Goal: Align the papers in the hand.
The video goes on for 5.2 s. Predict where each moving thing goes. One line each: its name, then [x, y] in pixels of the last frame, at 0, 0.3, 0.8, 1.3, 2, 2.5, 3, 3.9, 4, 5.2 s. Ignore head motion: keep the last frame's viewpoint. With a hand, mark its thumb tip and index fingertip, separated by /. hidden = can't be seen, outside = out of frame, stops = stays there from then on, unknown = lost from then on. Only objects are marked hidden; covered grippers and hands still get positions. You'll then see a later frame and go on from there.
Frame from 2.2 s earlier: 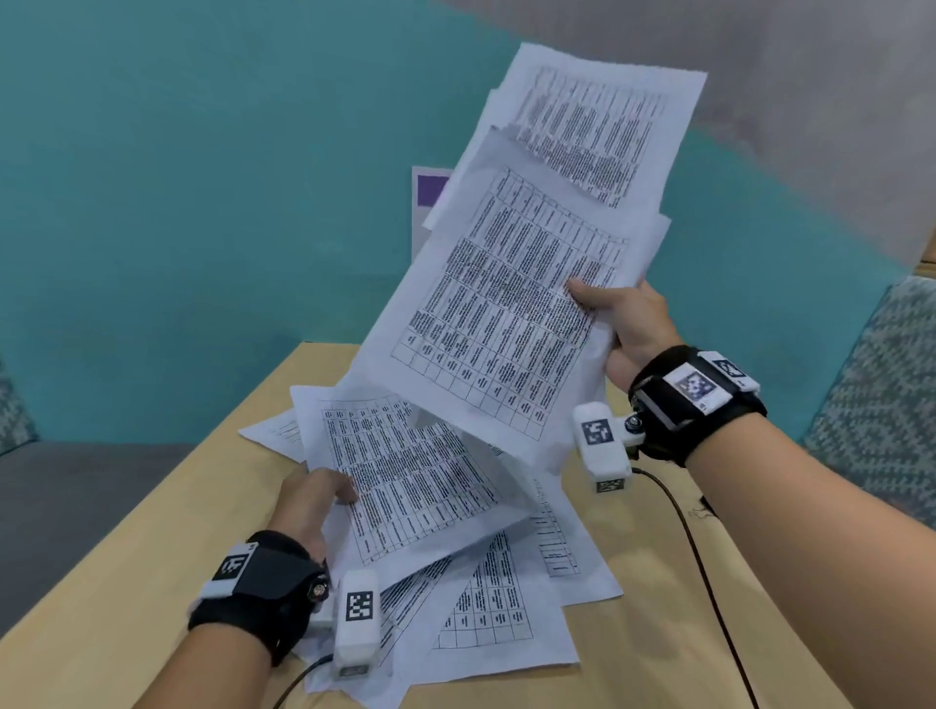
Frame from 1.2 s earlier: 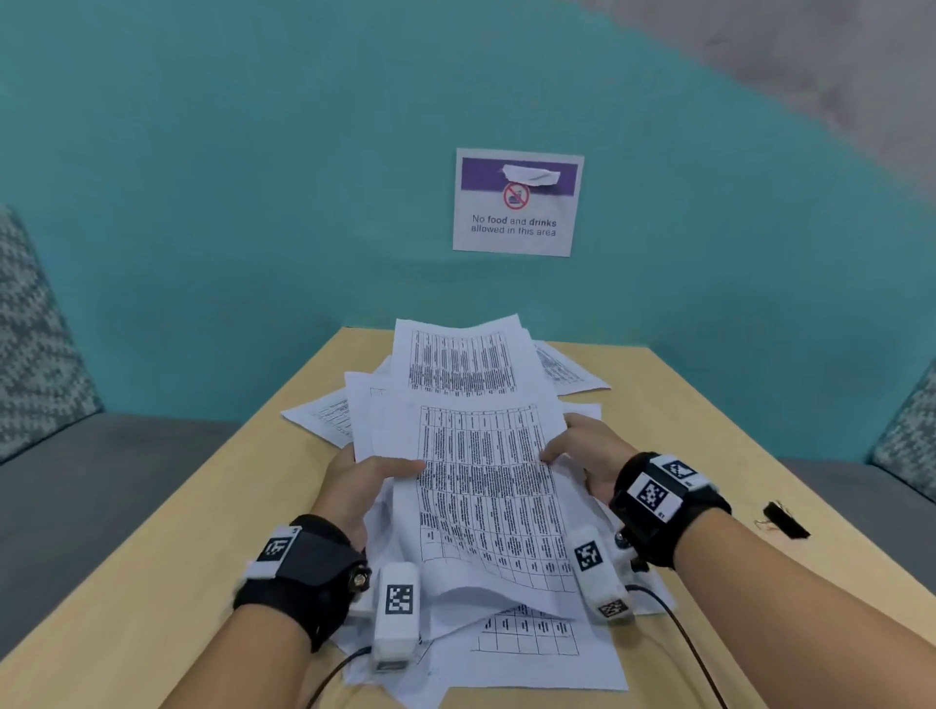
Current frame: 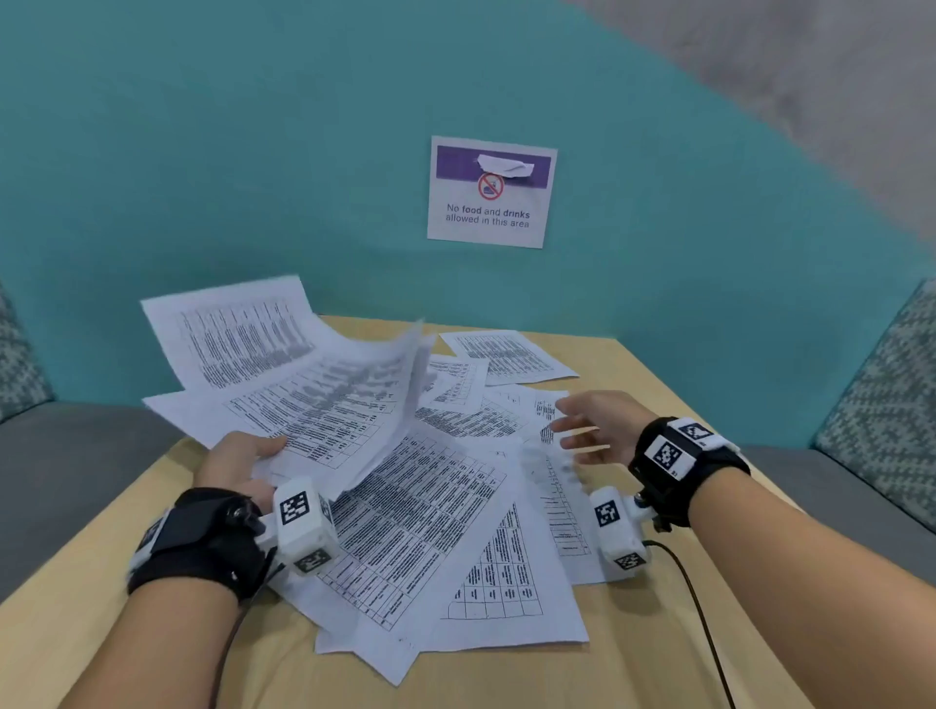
stack of printed papers: [300, 395] [320, 406] [321, 412] [322, 410] [338, 415] [370, 432] [492, 447] [476, 449] [484, 426] [490, 338]
loose bunch of printed sheets: [446, 526] [446, 526] [432, 529] [440, 513] [569, 425] [632, 332] [514, 426] hidden hidden hidden
left hand: [298, 445]/[293, 453] [303, 449]/[280, 446] [304, 451]/[278, 448] [305, 448]/[279, 446] [312, 463]/[303, 451] [325, 463]/[324, 439] [378, 471]/[392, 448] [347, 385]/[404, 406] [340, 366]/[400, 387] [410, 401]/[400, 371]
right hand: [560, 410]/[556, 415] [556, 453]/[586, 467] [488, 478]/[522, 471] [486, 463]/[504, 460] [641, 408]/[636, 411] [690, 381]/[703, 383] [588, 418]/[589, 419] [534, 440]/[535, 431] [551, 424]/[546, 403] [559, 386]/[554, 384]

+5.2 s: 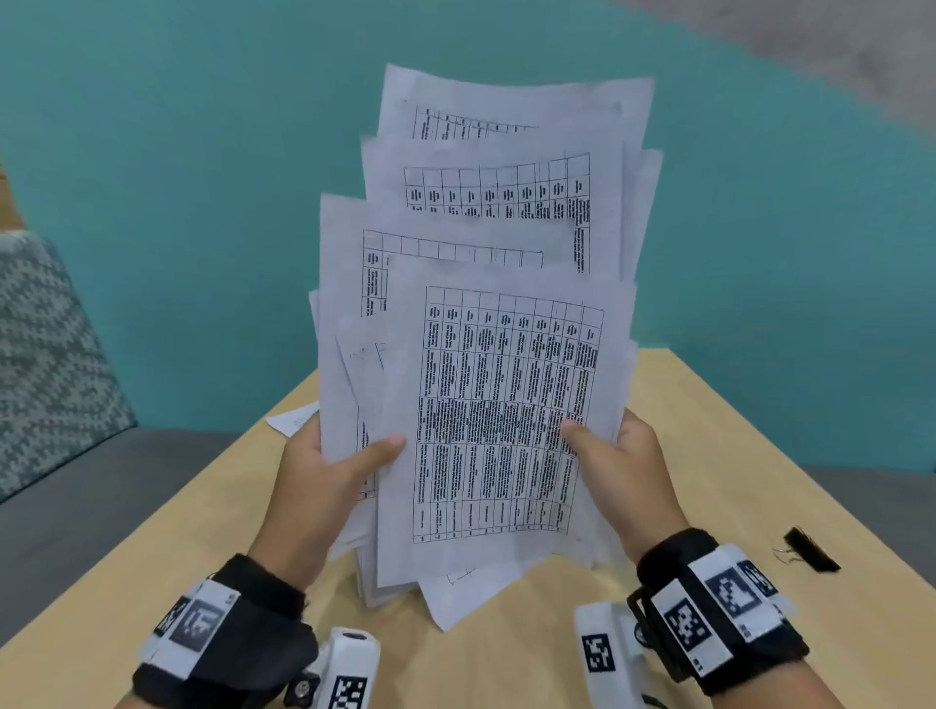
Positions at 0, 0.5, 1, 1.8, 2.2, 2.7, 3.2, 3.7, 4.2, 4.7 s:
stack of printed papers: [483, 365] [487, 350] [478, 324] [434, 365] [391, 352] [456, 374] [501, 424] [514, 426] [542, 408] [549, 404]
left hand: [394, 439]/[383, 406] [390, 433]/[376, 394] [375, 410]/[377, 382] [353, 420]/[352, 404] [342, 422]/[349, 409] [358, 410]/[372, 385] [241, 393]/[245, 370] [326, 438]/[324, 415] [344, 457]/[350, 436] [372, 452]/[333, 411]
right hand: [567, 418]/[559, 416] [560, 429]/[555, 413] [562, 410]/[556, 406] [555, 423]/[578, 399] [525, 425]/[499, 427] [548, 452]/[543, 439] [629, 457]/[622, 442] [625, 460]/[621, 436] [648, 438]/[649, 410] [637, 431]/[638, 408]

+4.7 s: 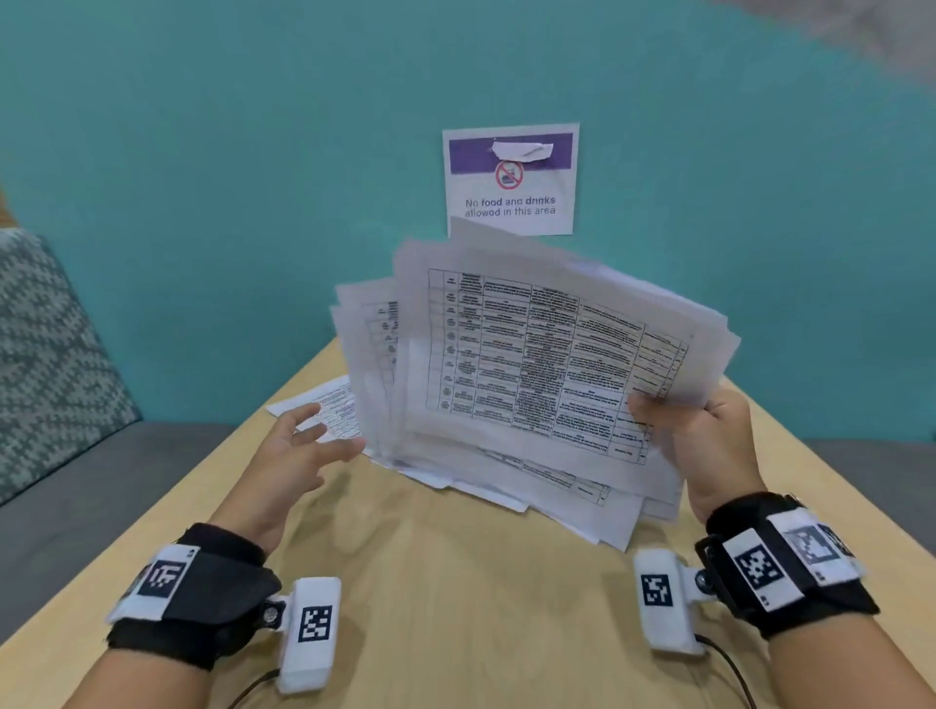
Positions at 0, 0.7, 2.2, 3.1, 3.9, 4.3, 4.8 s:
stack of printed papers: [541, 380] [496, 425] [439, 413] [441, 359] [458, 385] [449, 385] [451, 391]
left hand: [368, 433]/[329, 395] [347, 423]/[350, 395] [365, 432]/[358, 384] [353, 403]/[345, 364] [337, 387]/[324, 322] [335, 381]/[233, 298] [365, 408]/[354, 373]
right hand: [629, 404]/[629, 381] [609, 422]/[605, 394] [604, 358]/[618, 351] [543, 406]/[548, 399] [547, 409]/[545, 395] [548, 415]/[545, 398] [601, 314]/[654, 241]

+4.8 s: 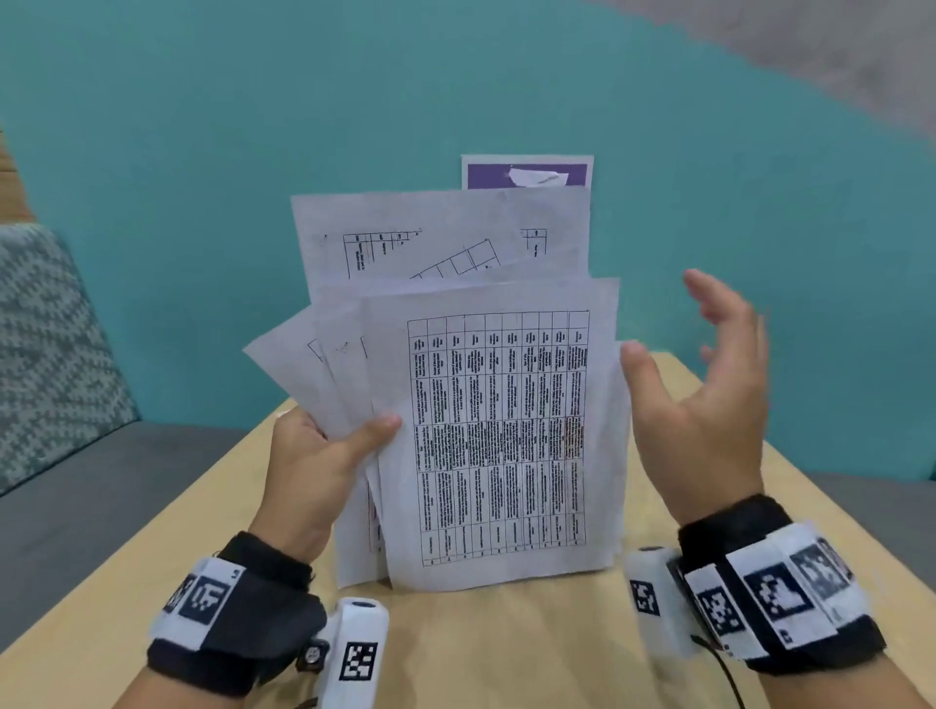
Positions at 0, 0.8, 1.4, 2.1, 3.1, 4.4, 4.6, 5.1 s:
stack of printed papers: [475, 409] [472, 426] [475, 425] [457, 383] [421, 388] [532, 425] [525, 440] [525, 442]
left hand: [391, 422]/[381, 387] [399, 421]/[388, 392] [392, 419]/[382, 389] [366, 402]/[360, 372] [355, 416]/[345, 383] [403, 451]/[401, 420] [401, 455]/[400, 423] [396, 443]/[392, 411]
right hand: [631, 344]/[684, 279] [491, 331]/[485, 257] [575, 369]/[642, 274] [550, 422]/[550, 404] [577, 449]/[558, 440] [634, 442]/[645, 421] [632, 448]/[638, 426] [640, 441]/[650, 413]

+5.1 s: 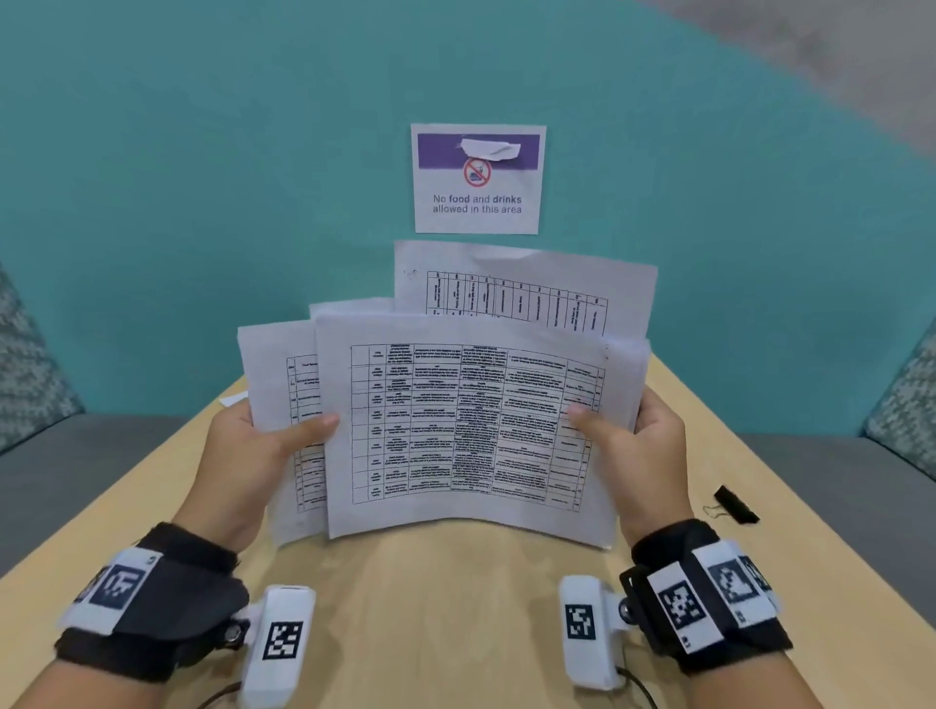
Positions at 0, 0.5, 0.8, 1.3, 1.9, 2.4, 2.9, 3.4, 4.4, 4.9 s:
stack of printed papers: [461, 417] [453, 415] [457, 417] [475, 359] [395, 390] [387, 397] [404, 421] [417, 450] [397, 520] [417, 562]
left hand: [330, 423]/[326, 390] [330, 423]/[324, 393] [328, 421]/[323, 390] [334, 386]/[331, 388] [326, 422]/[309, 373] [308, 418]/[292, 370] [311, 431]/[301, 379] [315, 453]/[311, 397] [332, 495]/[320, 464] [372, 472]/[365, 471]
right hand: [572, 410]/[579, 382] [562, 421]/[561, 393] [560, 418]/[557, 397] [542, 416]/[546, 402] [463, 459]/[472, 434] [527, 414]/[523, 401] [563, 410]/[567, 403] [586, 413]/[602, 402] [641, 428]/[645, 416] [535, 489]/[510, 450]

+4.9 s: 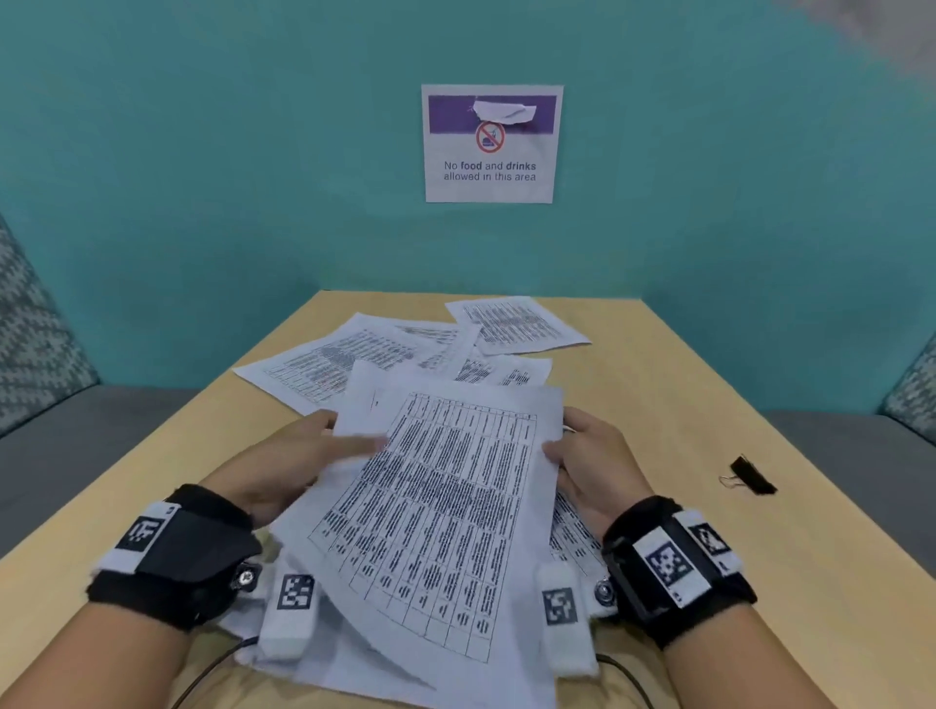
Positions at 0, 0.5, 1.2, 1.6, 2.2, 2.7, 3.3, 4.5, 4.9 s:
stack of printed papers: [431, 526] [420, 490] [423, 318] [434, 353] [377, 339] [449, 368] [489, 390] [484, 406] [485, 407]
left hand: [386, 438]/[379, 438] [357, 465]/[369, 418] [344, 356]/[338, 311] [354, 367]/[354, 328] [306, 373]/[305, 330] [320, 360]/[337, 330] [355, 413]/[356, 375] [353, 390]/[366, 350] [364, 397]/[378, 353]
right hand: [550, 456]/[525, 418] [540, 412]/[547, 402] [540, 380]/[530, 352] [526, 420]/[521, 377] [492, 422]/[487, 390] [558, 403]/[560, 382] [602, 384]/[607, 363] [616, 399]/[605, 366] [608, 404]/[595, 370]

